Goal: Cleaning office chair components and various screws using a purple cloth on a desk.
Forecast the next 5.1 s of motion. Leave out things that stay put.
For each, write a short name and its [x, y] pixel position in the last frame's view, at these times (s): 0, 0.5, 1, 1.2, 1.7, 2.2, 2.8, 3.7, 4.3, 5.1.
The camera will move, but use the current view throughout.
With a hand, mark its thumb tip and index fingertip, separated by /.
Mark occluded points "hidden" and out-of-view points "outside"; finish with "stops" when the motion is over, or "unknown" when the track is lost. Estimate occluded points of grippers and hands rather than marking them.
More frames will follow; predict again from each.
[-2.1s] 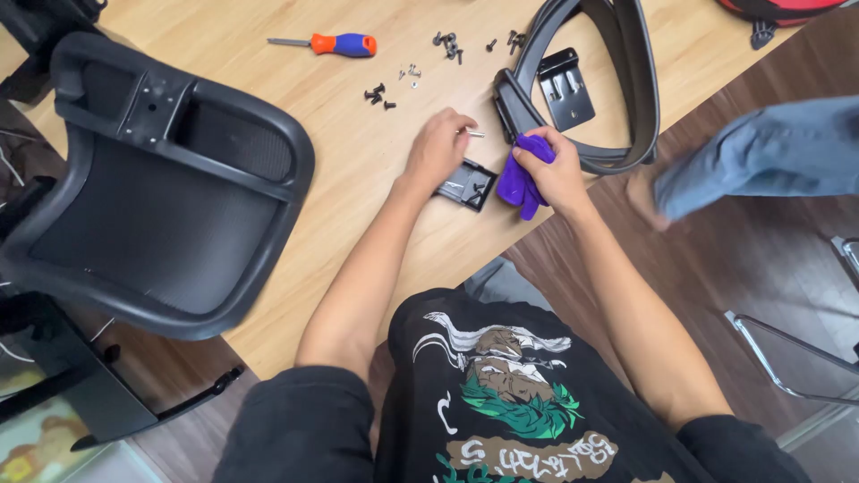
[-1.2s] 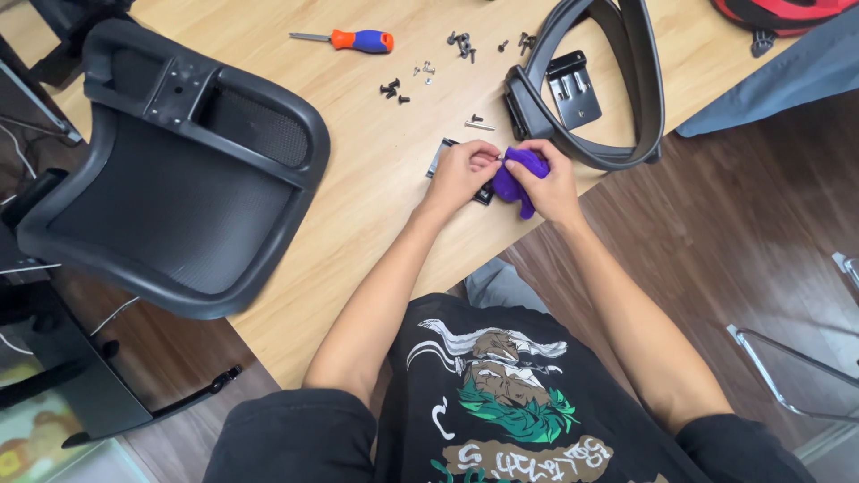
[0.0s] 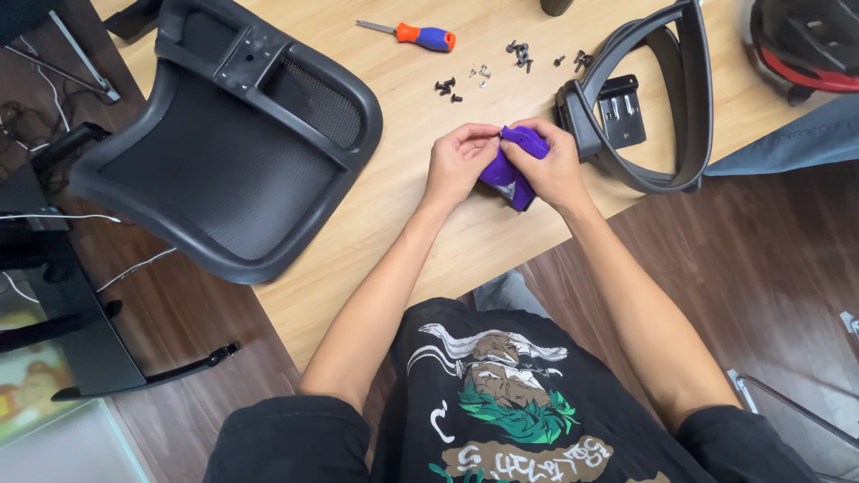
purple cloth: [514, 165] [521, 156] [519, 161] [517, 154] [529, 204] [529, 204] [539, 199] [536, 182] [517, 185] [523, 172]
short black screw: hidden hidden hidden hidden hidden hidden hidden [524, 155] [515, 152] [501, 148]
left hand: [496, 143]/[499, 132] [495, 141]/[502, 124] [498, 154]/[501, 135] [495, 148]/[491, 128] [496, 129]/[502, 121] [506, 136]/[510, 131] [502, 179]/[510, 181] [518, 160]/[525, 151] [504, 160]/[505, 150] [496, 147]/[507, 140]
right hand: [506, 145]/[509, 135] [525, 129]/[529, 118] [506, 139]/[509, 135] [506, 143]/[512, 135] [521, 185]/[528, 177] [520, 187]/[527, 180] [536, 175]/[543, 171] [533, 158]/[546, 146] [508, 159]/[507, 162] [544, 135]/[532, 140]

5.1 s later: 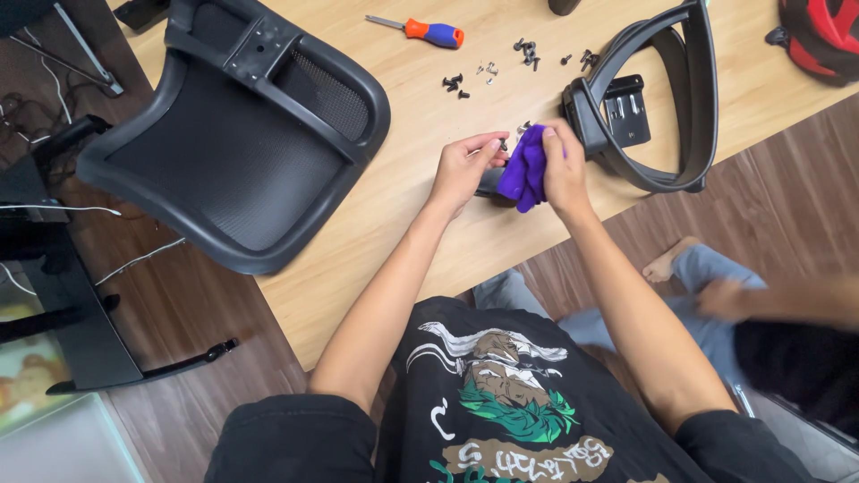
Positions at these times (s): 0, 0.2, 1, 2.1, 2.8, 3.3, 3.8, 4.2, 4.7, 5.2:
purple cloth: [525, 168] [518, 166] [519, 167] [511, 197] [529, 203] [541, 202] [540, 202] [524, 184] [529, 179] [523, 187]
short black screw: hidden hidden hidden hidden hidden [508, 207] [515, 176] hidden hidden hidden
left hand: [498, 143]/[509, 136] [498, 144]/[508, 136] [505, 145]/[506, 131] [505, 132]/[507, 133] [502, 140]/[507, 133] [503, 206]/[510, 202] [513, 179]/[512, 177] [506, 154]/[513, 155] [514, 153]/[521, 144] [515, 150]/[516, 143]
right hand: [546, 131]/[534, 136] [520, 142]/[524, 133] [510, 142]/[514, 134] [501, 172]/[506, 170] [520, 176]/[525, 175] [538, 171]/[542, 170] [535, 173]/[541, 173] [509, 176]/[518, 153] [523, 153]/[522, 145] [526, 150]/[525, 149]

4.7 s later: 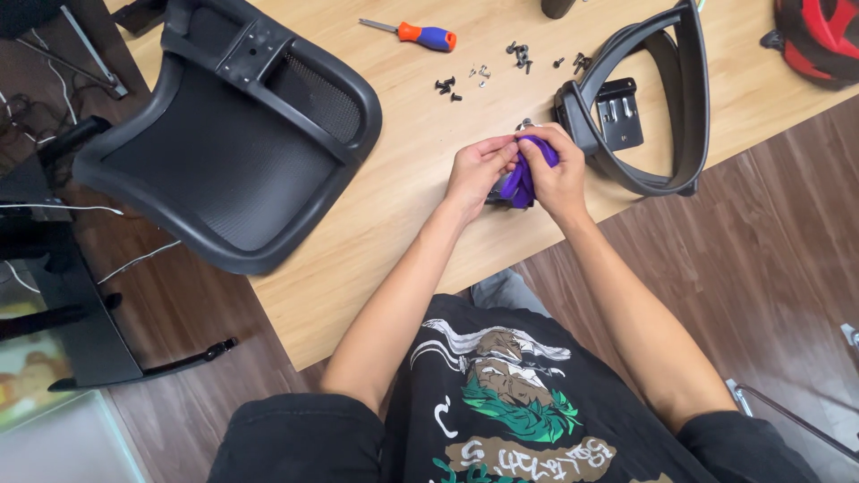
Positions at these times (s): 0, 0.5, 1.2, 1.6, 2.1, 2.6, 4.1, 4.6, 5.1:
purple cloth: [528, 169] [522, 178] [505, 154] [512, 167] [523, 203] [525, 204] [523, 203] [511, 182] [541, 164]
left hand: [513, 146]/[520, 138] [514, 141]/[516, 135] [493, 130]/[498, 113] [492, 137]/[487, 75] [497, 138]/[494, 129] [496, 137]/[489, 134] [473, 190]/[473, 189] [500, 163]/[496, 164] [494, 143]/[491, 143]
right hand: [522, 143]/[522, 135] [525, 141]/[524, 141] [502, 131]/[498, 119] [502, 132]/[501, 131] [519, 171]/[519, 172] [521, 172]/[521, 173] [519, 175]/[527, 168] [506, 156]/[504, 155] [552, 124]/[544, 127]

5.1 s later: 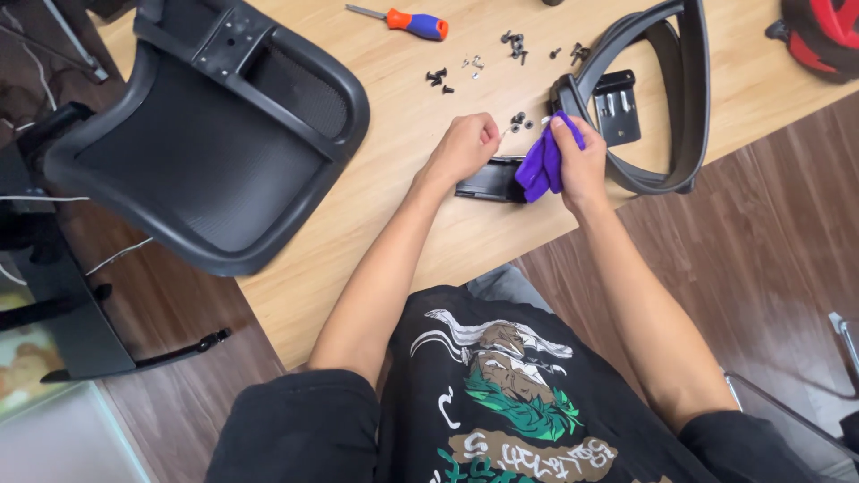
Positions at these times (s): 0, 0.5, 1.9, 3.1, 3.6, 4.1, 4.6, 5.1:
purple cloth: [545, 161] [536, 208] [532, 178] [515, 157] [501, 121] [480, 147] [481, 124] [475, 126]
black tray-shaped chair bracket: [491, 181] [491, 181] [457, 172] [469, 146] [468, 129] [456, 95] [459, 117] [451, 122]
left hand: [496, 138]/[493, 139] [497, 147]/[497, 150] [437, 153]/[437, 148] [444, 152]/[444, 128] [466, 156]/[454, 95] [445, 93]/[441, 60] [463, 115]/[452, 72] [452, 114]/[450, 69]
right hand: [557, 120]/[549, 123] [529, 179]/[528, 181] [522, 161]/[532, 149] [526, 126]/[526, 123] [488, 118]/[503, 81] [469, 137]/[471, 117] [475, 109]/[477, 89] [470, 97]/[474, 77]

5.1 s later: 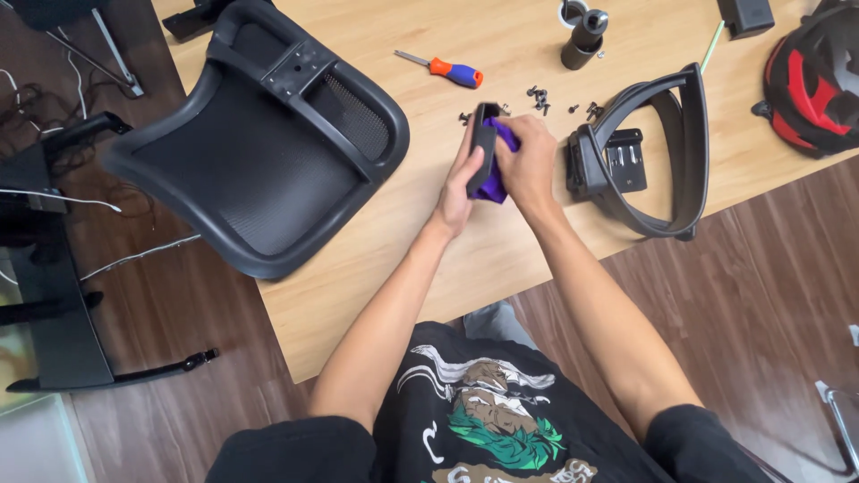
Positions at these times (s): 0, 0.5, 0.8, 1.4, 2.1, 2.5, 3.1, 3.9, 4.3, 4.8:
purple cloth: [497, 161] [500, 175] [489, 173] [488, 168] [505, 159] [479, 170] [506, 133] [497, 140] [486, 105] [493, 101]
black tray-shaped chair bracket: [483, 148] [473, 145] [451, 129] [476, 152] [481, 163] [489, 139] [483, 168] [477, 144] [481, 165] [483, 159]
left hand: [479, 147]/[478, 112] [461, 144]/[467, 118] [447, 129]/[441, 100] [486, 159]/[475, 124] [475, 158]/[475, 136] [480, 154]/[496, 147] [496, 170]/[506, 172] [456, 126]/[449, 112] [465, 137]/[468, 105] [467, 128]/[476, 99]
right hand: [494, 136]/[499, 119] [511, 157]/[521, 147] [499, 155]/[507, 146] [492, 160]/[485, 137] [521, 147]/[520, 126] [490, 163]/[508, 131] [517, 123]/[506, 92] [487, 138]/[494, 115] [497, 117]/[494, 86] [506, 116]/[502, 88]

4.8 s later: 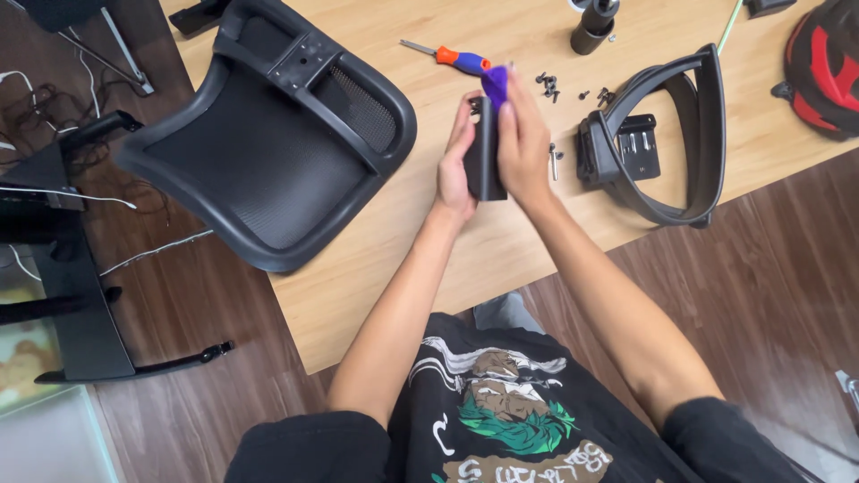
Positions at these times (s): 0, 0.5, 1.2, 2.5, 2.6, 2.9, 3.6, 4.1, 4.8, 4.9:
purple cloth: [495, 91] [489, 101] [481, 118] [481, 163] [493, 139] [523, 165] [550, 157] [496, 166] [535, 193] [557, 202]
black tray-shaped chair bracket: [486, 152] [478, 155] [467, 160] [474, 172] [482, 174] [487, 154] [506, 151] [506, 142] [506, 193] [524, 213]
left hand: [469, 120]/[478, 89] [464, 119]/[474, 85] [440, 122]/[448, 95] [445, 137]/[460, 123] [454, 139]/[470, 127] [449, 126]/[462, 131] [469, 139]/[490, 131] [473, 144]/[491, 129] [481, 187]/[494, 177] [498, 202]/[514, 194]
right hand: [509, 107]/[505, 77] [500, 116]/[499, 89] [484, 134]/[488, 117] [495, 180]/[487, 160] [503, 149]/[499, 130] [531, 145]/[516, 141] [557, 125]/[547, 136] [492, 168]/[489, 154] [534, 179]/[533, 172] [559, 179]/[555, 179]

